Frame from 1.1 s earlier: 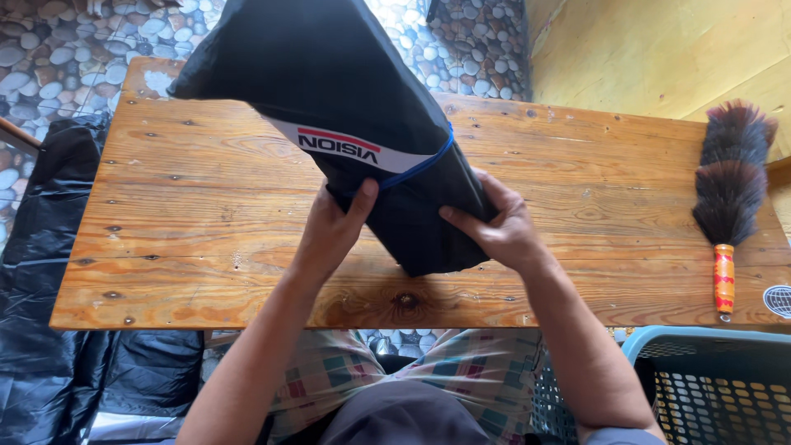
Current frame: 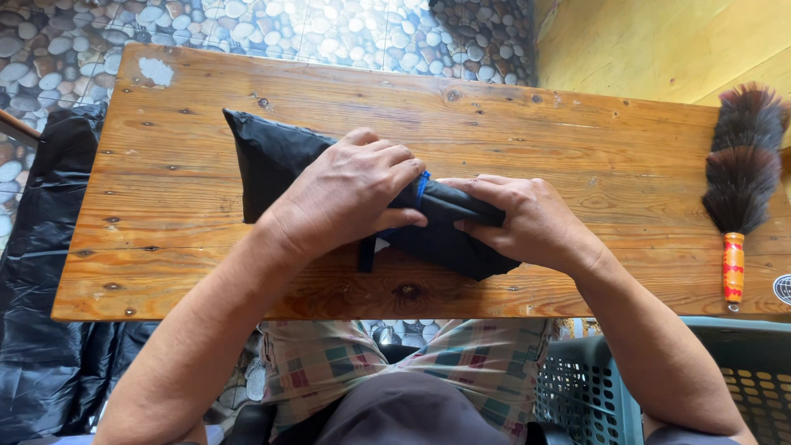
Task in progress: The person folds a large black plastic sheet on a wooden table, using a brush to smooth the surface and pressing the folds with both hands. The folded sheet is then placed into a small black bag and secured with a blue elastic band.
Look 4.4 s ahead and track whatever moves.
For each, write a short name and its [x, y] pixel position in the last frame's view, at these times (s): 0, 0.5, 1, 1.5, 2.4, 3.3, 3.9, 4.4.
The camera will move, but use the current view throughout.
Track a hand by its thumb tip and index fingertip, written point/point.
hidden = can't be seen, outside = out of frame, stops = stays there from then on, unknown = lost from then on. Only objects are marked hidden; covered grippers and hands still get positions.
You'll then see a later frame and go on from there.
black VISION pouch with blue zipper: [315, 173] [355, 60] [362, 72] [319, 75] [315, 87] [335, 168] [407, 96] [395, 97]
folded black plastic sheet: [460, 232] [432, 199] [428, 201] [424, 203] [443, 182] [470, 231] [482, 196] [464, 210]
left hand: [421, 224]/[415, 175] [372, 135]/[349, 123] [398, 169]/[367, 142] [365, 142]/[340, 138] [375, 159]/[354, 144] [425, 234]/[426, 187] [414, 166]/[355, 138] [413, 148]/[374, 123]
right hand: [457, 226]/[440, 185] [443, 189]/[452, 146] [437, 189]/[448, 154] [468, 200]/[461, 160] [445, 200]/[457, 179] [468, 235]/[472, 204] [480, 193]/[499, 169] [464, 225]/[478, 198]

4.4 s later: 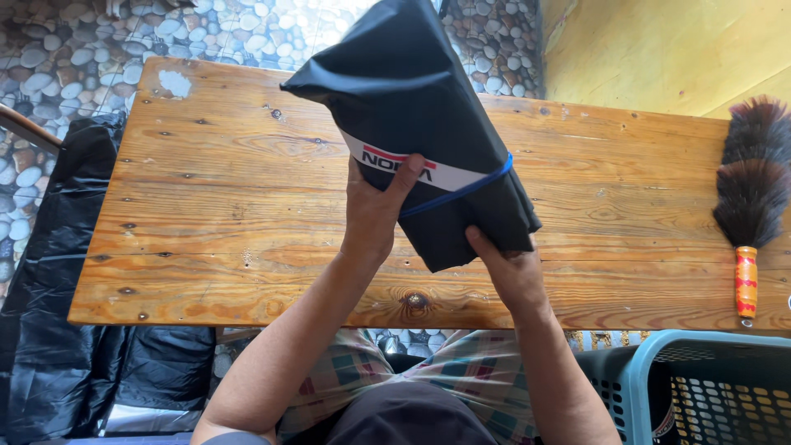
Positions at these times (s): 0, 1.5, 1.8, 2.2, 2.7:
black VISION pouch with blue zipper: [402, 109] [409, 135] [410, 134] [416, 149] [403, 163]
left hand: [419, 159]/[382, 135] [433, 192]/[414, 179] [428, 184]/[412, 176] [440, 194]/[423, 194] [423, 202]/[416, 196]
right hand: [470, 235]/[484, 208] [449, 208]/[462, 190] [477, 202]/[466, 198] [479, 196]/[465, 193] [479, 198]/[477, 181]

